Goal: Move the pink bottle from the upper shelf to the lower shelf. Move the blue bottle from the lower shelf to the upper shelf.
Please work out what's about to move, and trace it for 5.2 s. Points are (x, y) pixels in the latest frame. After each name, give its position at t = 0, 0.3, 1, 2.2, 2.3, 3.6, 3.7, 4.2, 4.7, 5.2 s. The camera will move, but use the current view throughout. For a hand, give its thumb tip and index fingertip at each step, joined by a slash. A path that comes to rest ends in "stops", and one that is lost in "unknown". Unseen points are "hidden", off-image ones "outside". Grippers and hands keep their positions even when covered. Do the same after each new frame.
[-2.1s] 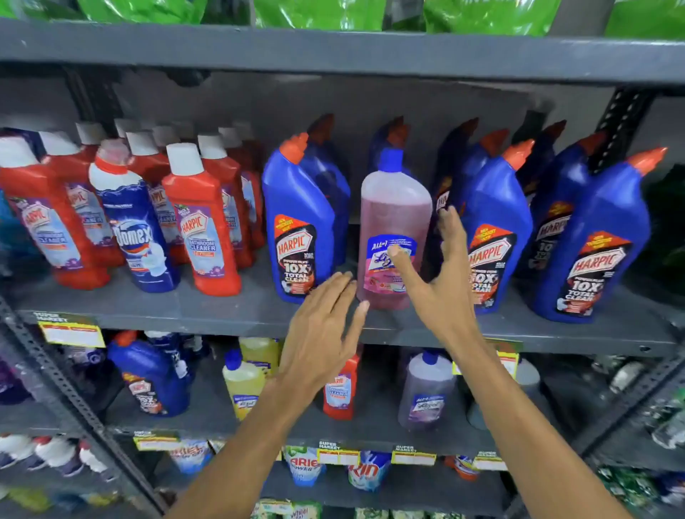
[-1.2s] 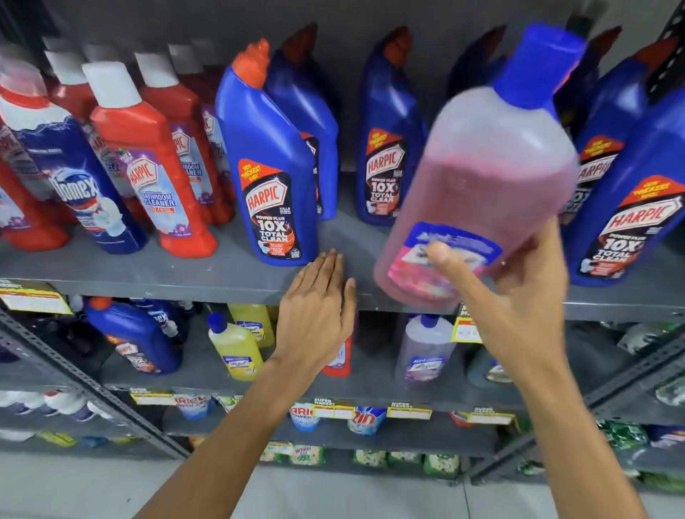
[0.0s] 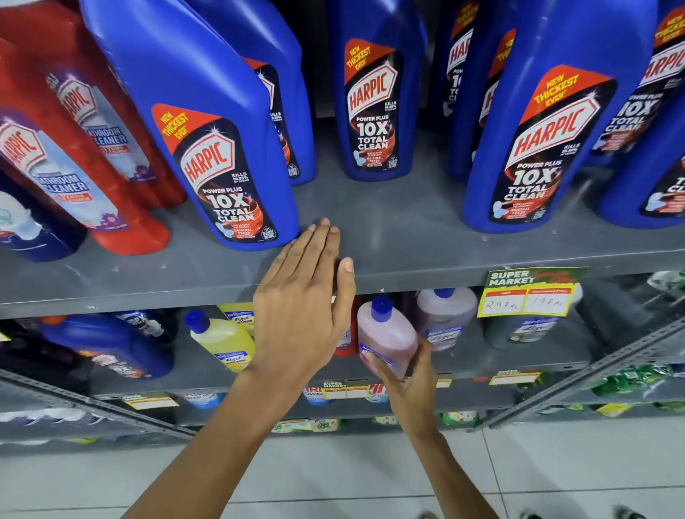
blue Harpic bottle with orange cap: (107, 346) (107, 346) (107, 346) (103, 346) (112, 346) (353, 324) (421, 233) (425, 106) (395, 113) (390, 113)
left hand: (335, 257)/(321, 226) (335, 257)/(321, 227) (338, 264)/(323, 231) (120, 386)/(116, 368) (122, 384)/(119, 365) (231, 374)/(222, 327) (275, 339)/(264, 291) (352, 248)/(334, 219) (352, 253)/(330, 230) (350, 256)/(326, 234)
right hand: (374, 353)/(408, 326) (373, 351)/(404, 324) (371, 359)/(406, 328) (105, 369)/(126, 330) (115, 367)/(131, 333) (350, 397)/(382, 324) (420, 343)/(449, 263) (433, 168)/(453, 104) (409, 149)/(427, 80) (402, 147)/(424, 95)

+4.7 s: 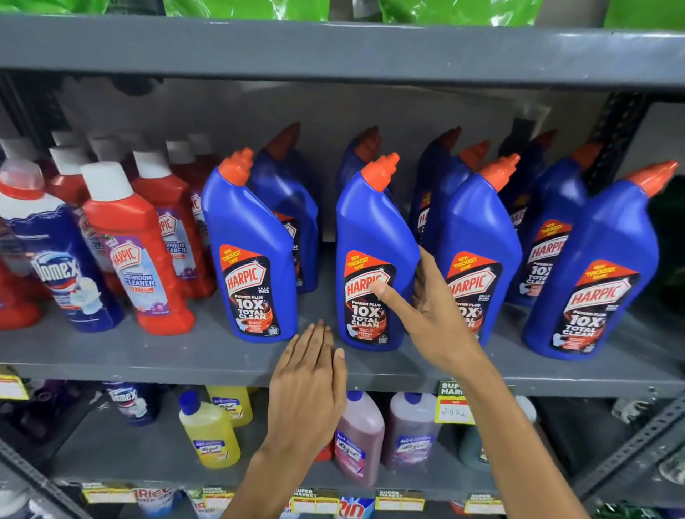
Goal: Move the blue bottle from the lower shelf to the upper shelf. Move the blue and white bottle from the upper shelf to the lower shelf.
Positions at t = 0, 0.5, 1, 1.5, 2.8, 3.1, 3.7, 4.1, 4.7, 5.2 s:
blue Harpic bottle with orange cap: (374, 259) (372, 256) (369, 254) (365, 276) stops
blue and white Domex bottle: (53, 257) (53, 257) (53, 257) (53, 257) (57, 250) (54, 250) (36, 432) (96, 427) (110, 416) (105, 415)
left hand: (335, 353)/(321, 332) (333, 355)/(318, 335) (334, 355)/(320, 334) (303, 402)/(299, 374) (41, 351)/(47, 330) (39, 351)/(47, 329) (40, 482)/(53, 461) (85, 462)/(87, 442) (85, 466)/(92, 440) (80, 470)/(82, 445)
right hand: (379, 286)/(394, 244) (376, 283)/(393, 250) (373, 287)/(388, 260) (376, 381)/(393, 345) (40, 284)/(85, 255) (39, 288)/(90, 260) (13, 488)/(38, 448) (86, 457)/(105, 431) (101, 446)/(126, 418) (96, 454)/(131, 417)

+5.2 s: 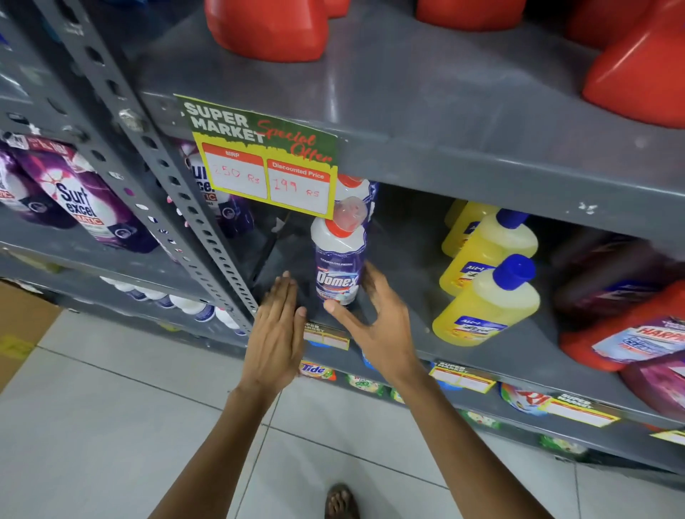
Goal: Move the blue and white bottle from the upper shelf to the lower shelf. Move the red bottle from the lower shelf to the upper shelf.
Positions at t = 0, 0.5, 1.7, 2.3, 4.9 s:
left hand: (297, 310)/(289, 281) (477, 417)/(469, 377) (522, 365)/(517, 326) (522, 373)/(520, 334) unknown
right hand: (333, 303)/(358, 264) (628, 410)/(656, 391) (636, 361)/outside (618, 362)/outside unknown

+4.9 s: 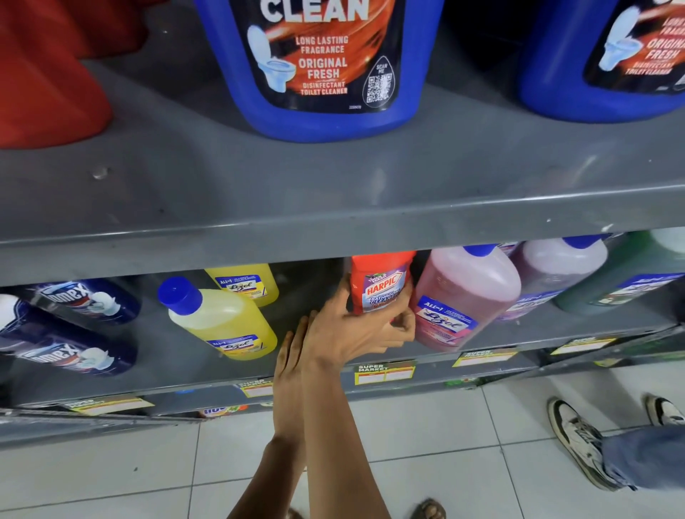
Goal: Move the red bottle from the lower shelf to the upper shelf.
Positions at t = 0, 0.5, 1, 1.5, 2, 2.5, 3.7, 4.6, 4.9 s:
red Harpic bottle with white cap: hidden hidden (385, 369) hidden hidden hidden outside outside outside

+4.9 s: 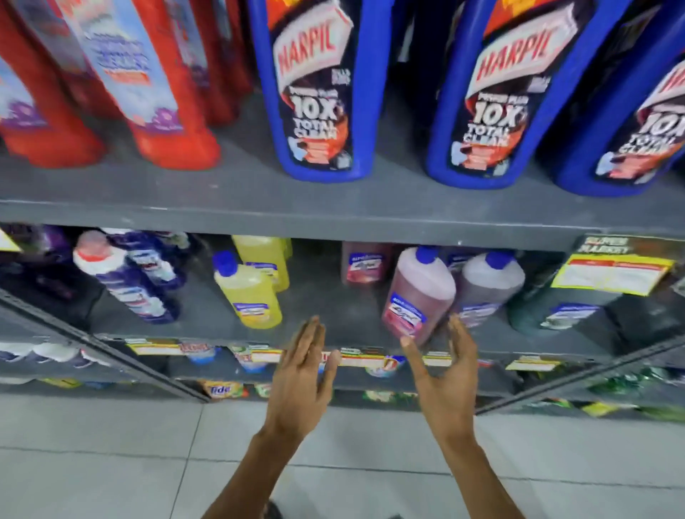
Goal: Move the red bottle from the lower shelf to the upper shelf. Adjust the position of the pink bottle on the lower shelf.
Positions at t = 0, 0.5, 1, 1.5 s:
pink Lizol bottle with blue cap: (418, 294) (411, 287) (379, 279) (373, 279)
left hand: (333, 353)/(321, 325) (330, 333)/(325, 312) stops
right hand: (404, 342)/(445, 315) (406, 317)/(427, 290) (383, 309)/(394, 277) (381, 311)/(388, 277)

